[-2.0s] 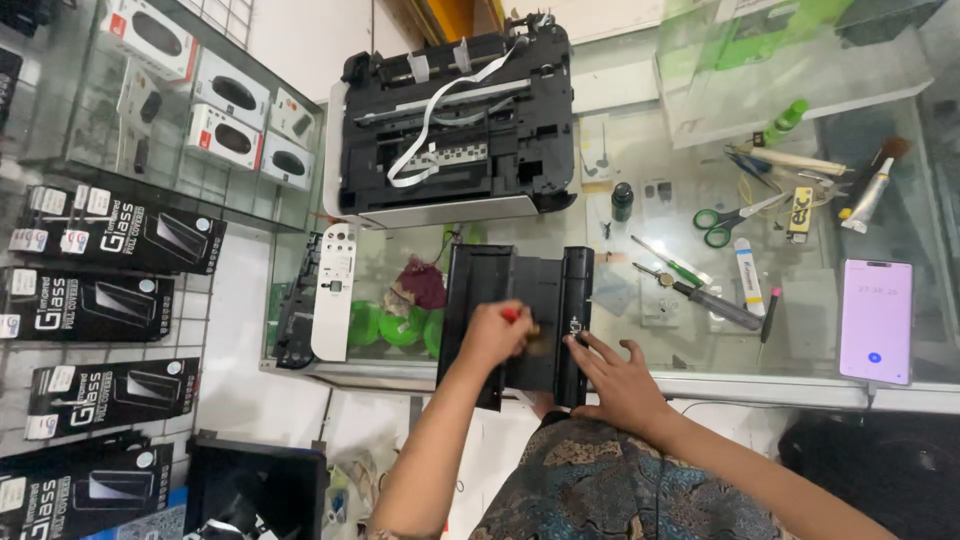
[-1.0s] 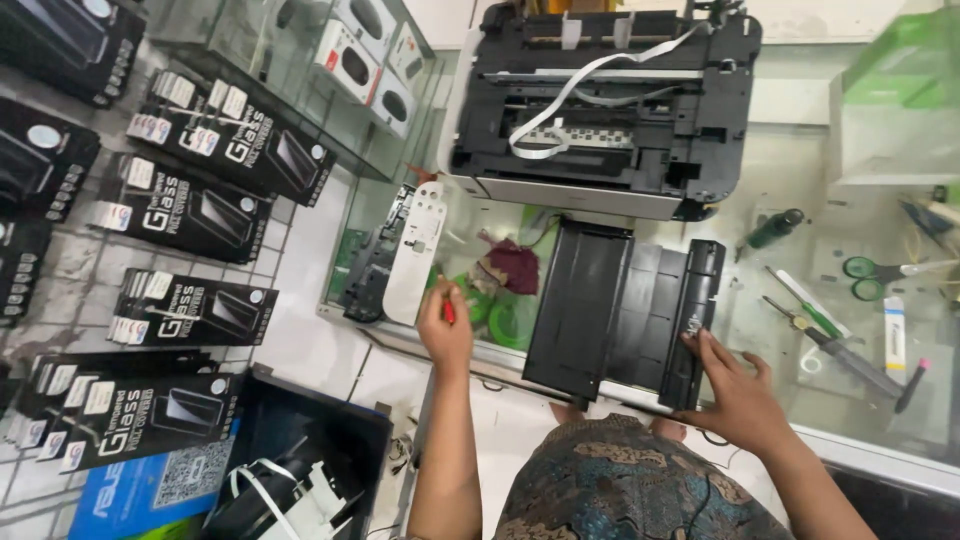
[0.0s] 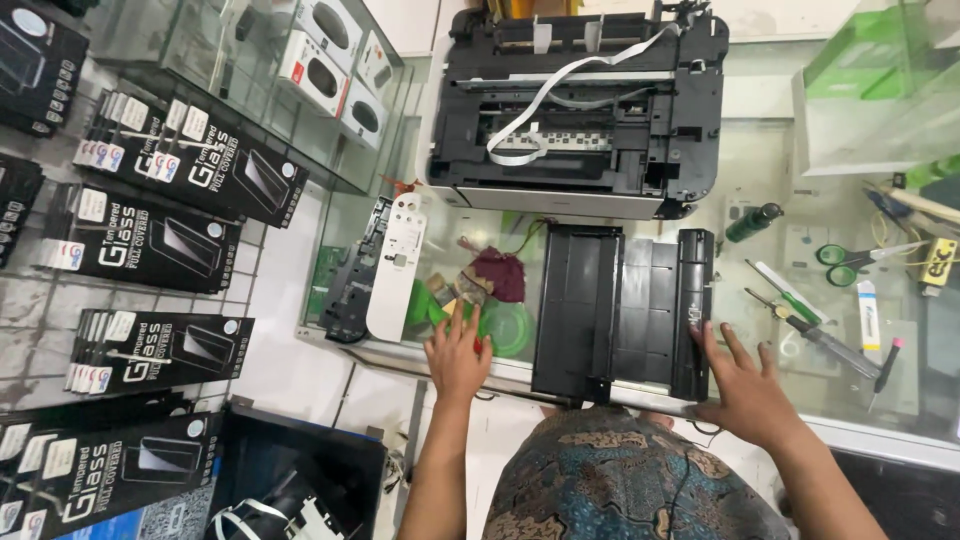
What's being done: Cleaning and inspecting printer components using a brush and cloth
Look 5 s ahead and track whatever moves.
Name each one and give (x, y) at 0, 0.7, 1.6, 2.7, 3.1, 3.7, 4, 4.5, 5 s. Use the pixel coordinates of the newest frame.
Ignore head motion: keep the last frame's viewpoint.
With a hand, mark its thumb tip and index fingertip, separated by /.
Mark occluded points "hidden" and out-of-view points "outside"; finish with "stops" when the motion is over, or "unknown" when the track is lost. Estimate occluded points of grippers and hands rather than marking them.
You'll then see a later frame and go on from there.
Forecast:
maroon and beige cloth: (494, 276) (640, 363) (690, 342) (659, 355) (646, 380) (640, 255) (630, 279) (625, 357) (635, 269)
left hand: (487, 338)/(477, 306) (636, 363)/(643, 349) (674, 346)/(676, 340) (641, 378)/(643, 371) (632, 376)/(624, 366) (602, 350)/(611, 319) stops
right hand: (688, 415)/(705, 322) (688, 370)/(669, 313) (763, 338)/(760, 329) (681, 345)/(674, 335) (710, 354)/(651, 353) (644, 270)/(639, 246) (628, 316)/(614, 282) (624, 401)/(612, 357) (624, 311)/(620, 270)

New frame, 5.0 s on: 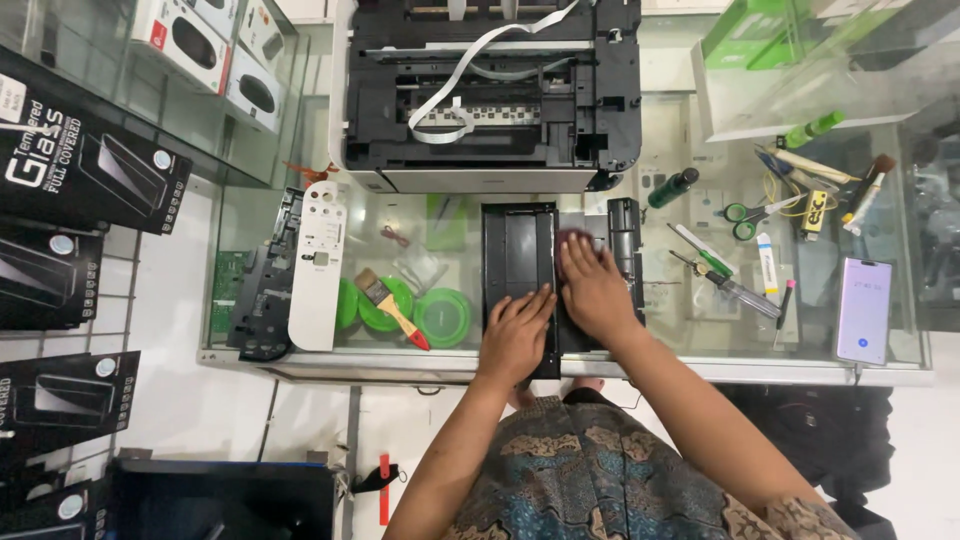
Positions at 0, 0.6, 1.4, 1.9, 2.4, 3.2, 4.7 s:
black plastic printer tray: (559, 285) (565, 287) (563, 286) (562, 285) (564, 286) (576, 297) (556, 285)
maroon and beige cloth: (571, 243) (675, 283) (591, 345) (585, 242) (673, 226) (634, 333) (621, 354)
right hand: (569, 286)/(561, 246) (693, 295)/(683, 274) (598, 382)/(589, 339) (588, 269)/(585, 232) (671, 258)/(670, 231) (640, 370)/(629, 339) (613, 380)/(608, 355)

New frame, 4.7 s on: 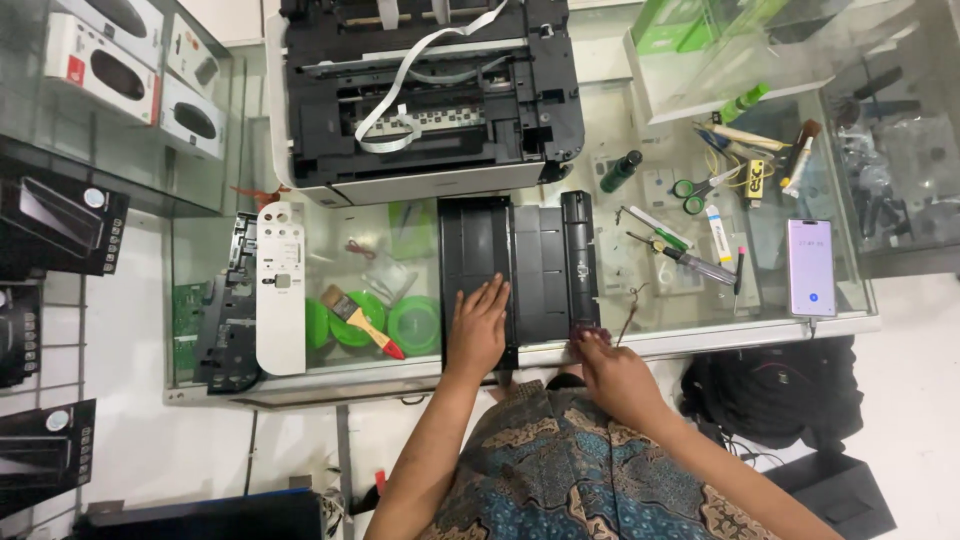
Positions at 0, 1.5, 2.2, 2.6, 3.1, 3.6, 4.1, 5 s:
maroon and beige cloth: (588, 337) (407, 347) (494, 214) (485, 279) (459, 285) (502, 284) (482, 298) (464, 271)
left hand: (503, 313)/(508, 283) (409, 348)/(401, 338) (490, 226)/(493, 210) (500, 295)/(507, 278) (451, 269)/(466, 266) (497, 293)/(498, 277) (504, 313)/(510, 296) (447, 266)/(437, 259)
right hand: (584, 364)/(576, 341) (539, 395)/(538, 394) (515, 365)/(531, 369) (510, 364)/(529, 370) (514, 361)/(531, 368) (539, 357)/(546, 357) (542, 361)/(548, 359) (543, 362)/(556, 371)

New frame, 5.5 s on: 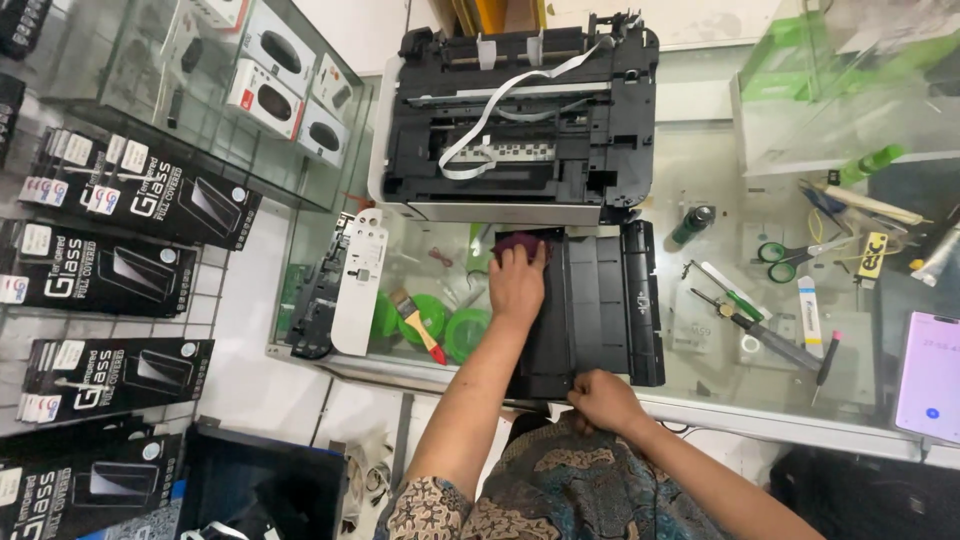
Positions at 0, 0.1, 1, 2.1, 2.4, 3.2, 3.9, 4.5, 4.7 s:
maroon and beige cloth: (519, 247) (518, 249) (492, 248) (500, 234) (502, 284) (480, 250) (482, 334) (485, 336) (486, 319)
left hand: (534, 269)/(541, 247) (531, 264)/(539, 246) (527, 261)/(519, 255) (516, 259)/(515, 254) (524, 309)/(523, 304) (498, 274)/(508, 248) (509, 354)/(515, 333) (515, 366)/(510, 326) (520, 334)/(498, 304)
right hand: (566, 398)/(577, 408) (565, 399)/(578, 410) (550, 324)/(543, 310) (553, 323)/(542, 306) stops

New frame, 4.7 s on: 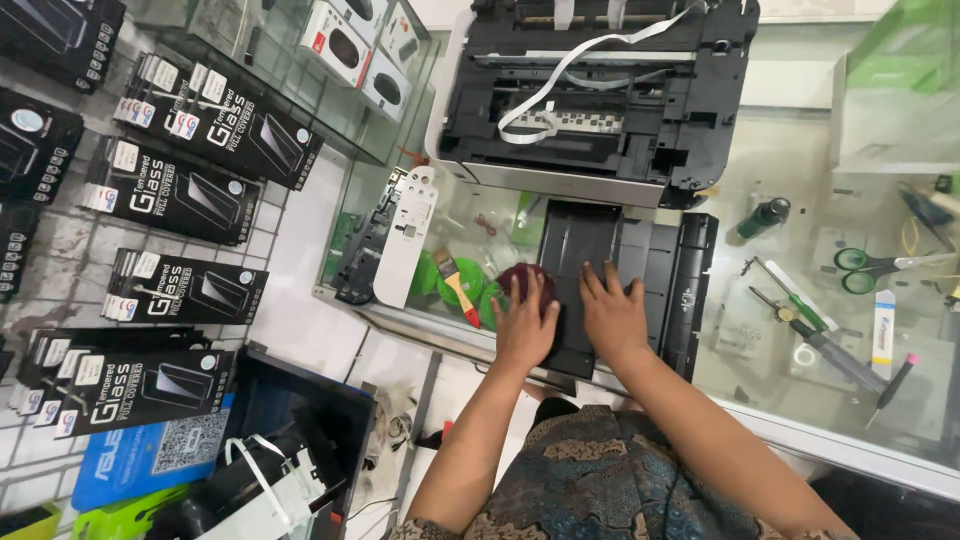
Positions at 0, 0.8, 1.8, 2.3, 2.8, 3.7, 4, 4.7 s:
maroon and beige cloth: (523, 285) (527, 297) (521, 292) (523, 343) (557, 360) (582, 370) (529, 362) (489, 251)
left hand: (556, 305)/(537, 272) (557, 320)/(532, 286) (537, 332)/(547, 299) (539, 370)/(542, 347) (564, 373)/(566, 358) (585, 391)/(589, 388) (534, 387)/(535, 368) (490, 278)/(478, 249)
right hand: (594, 297)/(581, 276) (594, 297)/(581, 275) (594, 298)/(581, 275) (597, 297)/(581, 276) (593, 300)/(580, 276) (594, 297)/(578, 274) (595, 299)/(579, 276) (687, 321)/(682, 298)

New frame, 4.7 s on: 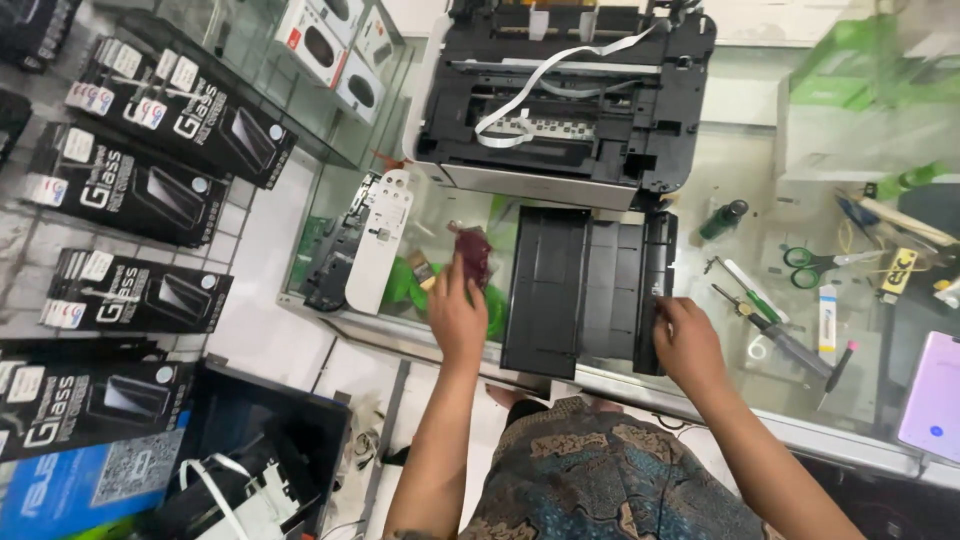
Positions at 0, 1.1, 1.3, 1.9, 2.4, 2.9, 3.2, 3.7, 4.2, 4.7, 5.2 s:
black plastic printer tray: (590, 293) (589, 313) (585, 315) (580, 322) (557, 326) (581, 317) (597, 306) (653, 311) (632, 312) (623, 329) (617, 341)
maroon and beige cloth: (473, 253) (471, 262) (471, 262) (471, 262) (471, 262) (471, 262) (471, 262) (473, 248) (593, 247) (634, 353) (582, 274)
left hand: (471, 282)/(459, 252) (513, 353)/(504, 321) (505, 356)/(495, 322) (504, 364)/(492, 333) (508, 366)/(496, 335) (516, 362)/(502, 330) (539, 348)/(523, 320) (491, 263)/(462, 243) (564, 263)/(580, 226) (591, 347)/(631, 334) (534, 296)/(574, 256)
right hand: (660, 321)/(655, 299) (661, 337)/(657, 323) (659, 341)/(656, 321) (663, 351)/(665, 324) (630, 362)/(613, 332) (650, 344)/(635, 315) (653, 371)/(636, 361) (698, 376)/(695, 357) (683, 385)/(693, 367) (681, 395)/(679, 379) (673, 398)/(666, 385)

